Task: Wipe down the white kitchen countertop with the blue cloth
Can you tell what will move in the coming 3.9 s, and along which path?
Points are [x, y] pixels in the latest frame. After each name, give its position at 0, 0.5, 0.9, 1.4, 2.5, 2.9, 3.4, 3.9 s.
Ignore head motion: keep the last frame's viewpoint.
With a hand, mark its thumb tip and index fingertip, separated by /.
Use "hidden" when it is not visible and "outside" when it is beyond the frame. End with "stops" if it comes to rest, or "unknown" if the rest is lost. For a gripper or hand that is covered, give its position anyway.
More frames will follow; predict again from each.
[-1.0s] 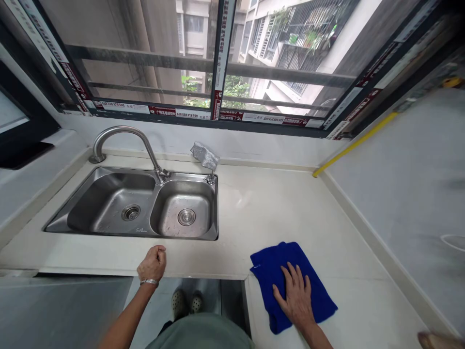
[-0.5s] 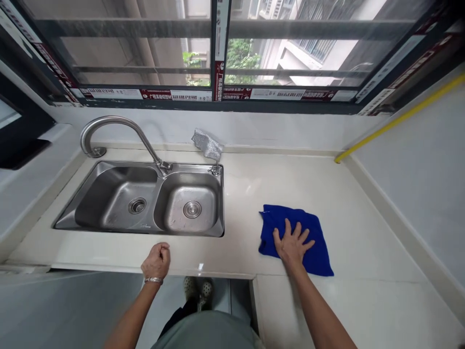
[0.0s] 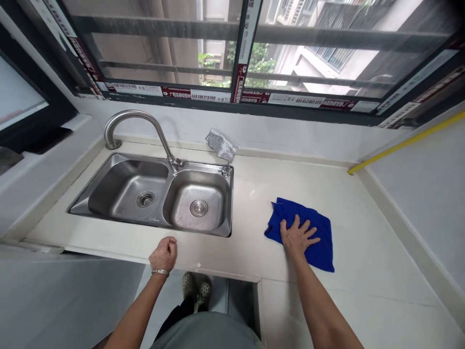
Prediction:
blue cloth: [302, 233] [284, 245] [300, 287] [352, 313] [328, 231] [288, 219] [271, 227] [277, 269]
right hand: [285, 221]/[298, 217] [269, 239]/[279, 229] [282, 287]/[288, 268] [334, 309]/[341, 290] [310, 216]/[324, 217] [272, 213]/[283, 206] [256, 225]/[265, 214] [261, 273]/[264, 255]

